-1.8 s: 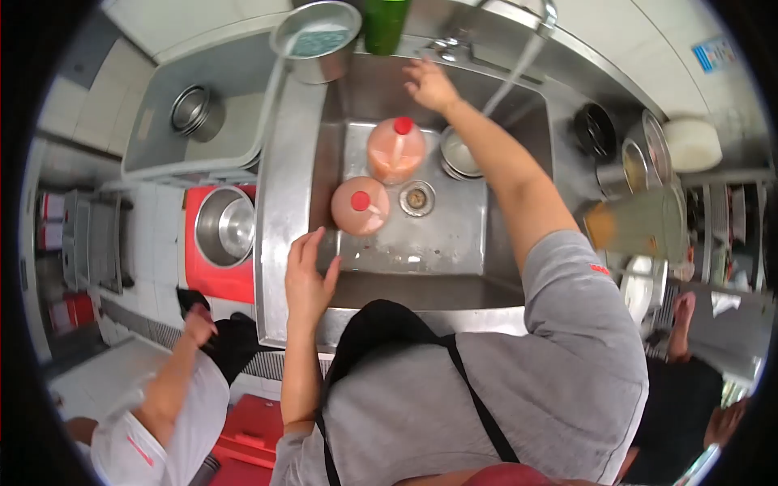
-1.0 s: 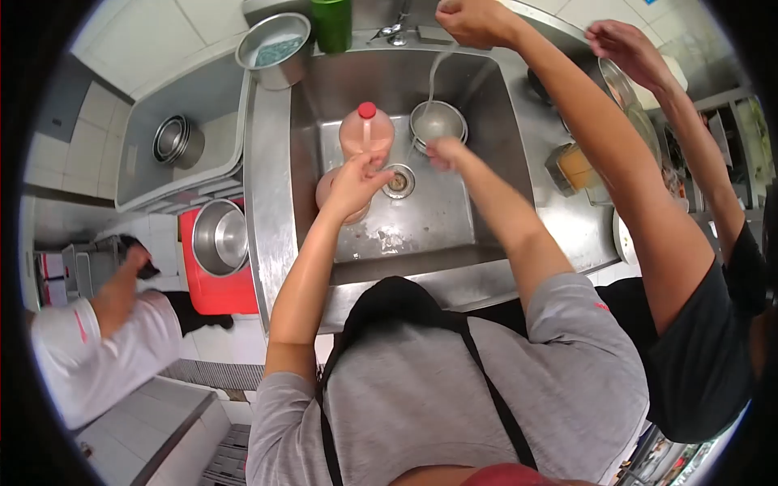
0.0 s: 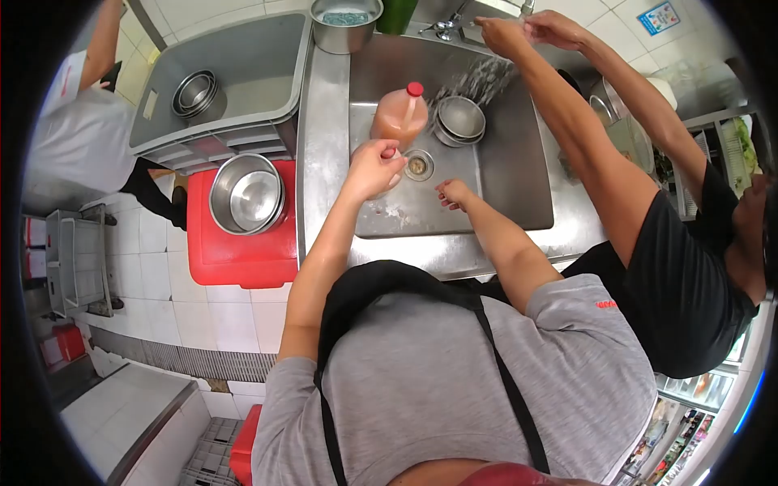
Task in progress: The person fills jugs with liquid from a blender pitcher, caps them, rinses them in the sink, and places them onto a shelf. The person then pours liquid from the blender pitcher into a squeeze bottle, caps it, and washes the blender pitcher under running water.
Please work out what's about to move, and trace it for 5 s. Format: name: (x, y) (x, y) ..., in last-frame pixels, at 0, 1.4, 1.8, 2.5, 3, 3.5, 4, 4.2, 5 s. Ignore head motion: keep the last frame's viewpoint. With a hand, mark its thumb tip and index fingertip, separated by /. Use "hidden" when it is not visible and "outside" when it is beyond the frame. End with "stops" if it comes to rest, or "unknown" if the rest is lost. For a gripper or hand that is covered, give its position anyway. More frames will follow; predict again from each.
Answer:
red-capped jug of orange liquid: (400, 117) (400, 117) (403, 111) (436, 144) (469, 185) stops
red-capped jug of orange liquid: (376, 168) (383, 150) (377, 154) (391, 147) (410, 110) stops
left hand: (403, 157)/(395, 143) (414, 97)/(415, 98) (395, 161)/(392, 154) (403, 121)/(401, 122) (418, 91)/(421, 91) (468, 50)/(460, 58) (432, 39)/(432, 44) (384, 74)/(383, 76) (425, 98)/(424, 102)
right hand: (436, 185)/(434, 186) (423, 49)/(427, 60) (410, 90)/(422, 84) (456, 133)/(459, 118) (487, 186)/(494, 166) (437, 86)/(438, 88) (409, 53)/(407, 55) (408, 60)/(406, 65) (418, 37)/(417, 35)

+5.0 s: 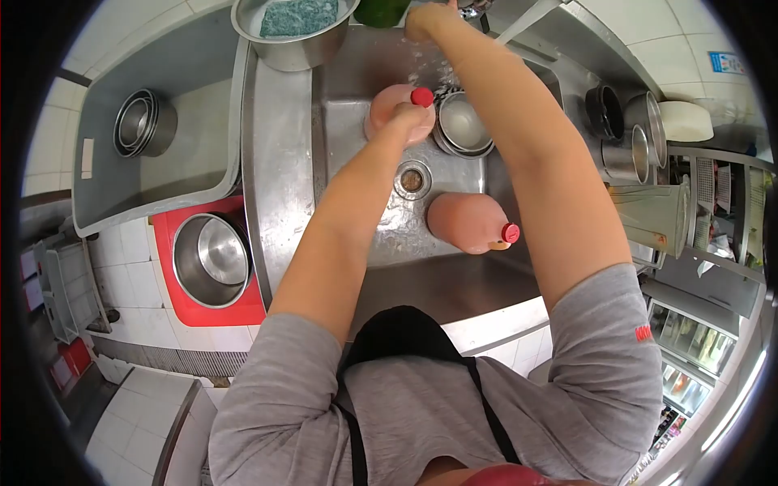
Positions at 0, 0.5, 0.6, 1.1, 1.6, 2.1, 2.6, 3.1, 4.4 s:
red-capped jug of orange liquid: (470, 222) (470, 222) (470, 222) (475, 225) (601, 285) (530, 413) (412, 417) (448, 411) (573, 369)
red-capped jug of orange liquid: (400, 115) (400, 116) (397, 125) (376, 225) (373, 234) (398, 253) (619, 370) (619, 366) (621, 283)
chrome faucet handle: (466, 7) (465, 25) (465, 25) (465, 25) (465, 25) (465, 25) hidden hidden hidden
left hand: (425, 108)/(423, 109) (424, 117)/(419, 124) (415, 123)/(408, 133) (390, 236)/(387, 241) (375, 245)/(374, 241) (419, 222)/(417, 230) (679, 368)/(666, 373) (651, 357)/(645, 358) (620, 295)/(619, 293)
right hand: (420, 32)/(419, 26) (471, 24)/(461, 22) (510, 109)/(503, 111) (488, 236)/(490, 235) (627, 309)/(628, 313) (546, 419)/(541, 422) (428, 421)/(424, 420) (456, 419)/(455, 419) (579, 372)/(576, 372)

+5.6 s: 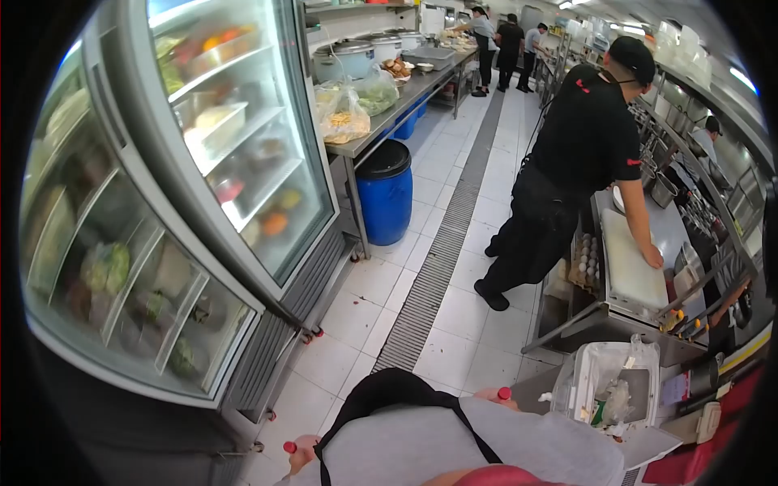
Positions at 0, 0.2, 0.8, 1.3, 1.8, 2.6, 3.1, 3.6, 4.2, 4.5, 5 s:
red-capped jug of orange liquid: (491, 397) (479, 366) (490, 233) (489, 171) (499, 139) (519, 111) (520, 98) (529, 92) (536, 85) (543, 90) (545, 90)
red-capped jug of orange liquid: (303, 450) (295, 391) hidden hidden hidden hidden hidden (485, 78) (500, 79) (508, 80) (522, 84)
left hand: (306, 431)/(305, 432) (293, 383)/(292, 384) (346, 260)/(343, 263) (391, 172)/(388, 175) (422, 137)/(418, 139) unknown
right hand: (484, 390)/(488, 388) (476, 362)/(480, 362) unknown

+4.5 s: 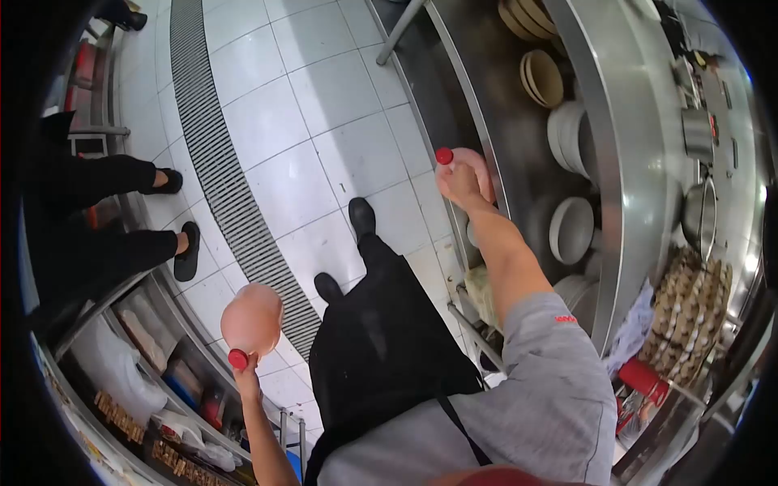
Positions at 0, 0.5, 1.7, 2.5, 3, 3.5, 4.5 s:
red-capped jug of orange liquid: (466, 176) (461, 101) (459, 118) stops
red-capped jug of orange liquid: (252, 322) (304, 218) (414, 166) (466, 155) hidden hidden hidden
left hand: (254, 351)/(252, 351) (307, 246)/(307, 246) (361, 207)/(372, 207) (248, 353)/(238, 349) (300, 446)/(297, 447) (306, 482)/(306, 480) (275, 481)/(278, 478)
right hand: (444, 165)/(452, 168) (448, 75)/(458, 76) (405, 170)/(404, 165) (438, 180)/(441, 181) (187, 164)/(217, 164) (131, 434)/(124, 427) unknown

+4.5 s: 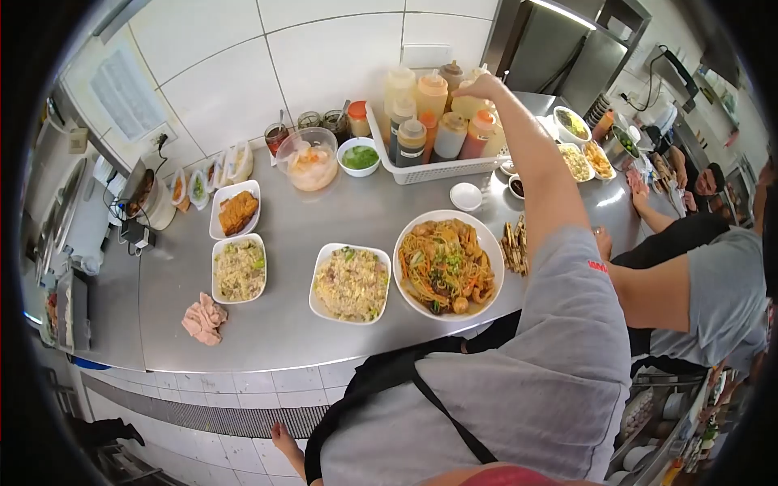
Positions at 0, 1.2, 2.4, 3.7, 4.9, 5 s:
translucent squeeze bottle: (400, 92) (403, 90) (159, 455) hidden hidden hidden
squeeze bottle nozzle cap: (400, 74) hidden (134, 478) hidden hidden hidden
left hand: (281, 422)/(277, 419) (303, 450)/(299, 450) (160, 473)/(148, 471) unknown
right hand: (456, 92)/(478, 82) (377, 73)/(398, 61) (141, 483)/(129, 472) unknown

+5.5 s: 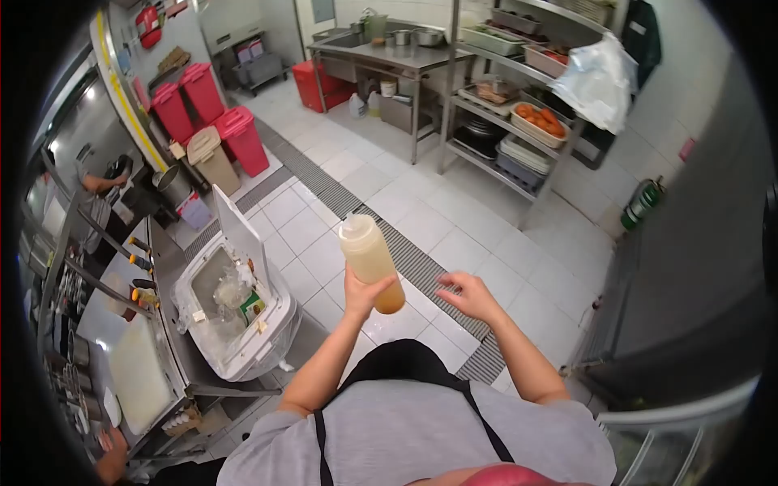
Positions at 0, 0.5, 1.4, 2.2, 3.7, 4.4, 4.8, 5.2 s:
translucent squeeze bottle: (372, 264) (394, 117) (349, 42) (356, 33) (359, 35) (369, 35) stops
squeeze bottle nozzle cap: (356, 227) (390, 99) (353, 34) (356, 25) hidden hidden hidden hidden
clear blender pitcher: (377, 28) (377, 28) (377, 28) (377, 28) (374, 23) (364, 20) stops
left hand: (394, 274)/(374, 252) (381, 97)/(374, 89) (347, 37)/(343, 31) (356, 27)/(359, 24) (355, 37)/(361, 34) (366, 37)/(370, 35) stops
right hand: (438, 292)/(438, 274) (388, 125)/(395, 109) (346, 50)/(354, 46) (351, 39)/(362, 35) (373, 14)/(375, 16) (365, 7)/(368, 8) stops

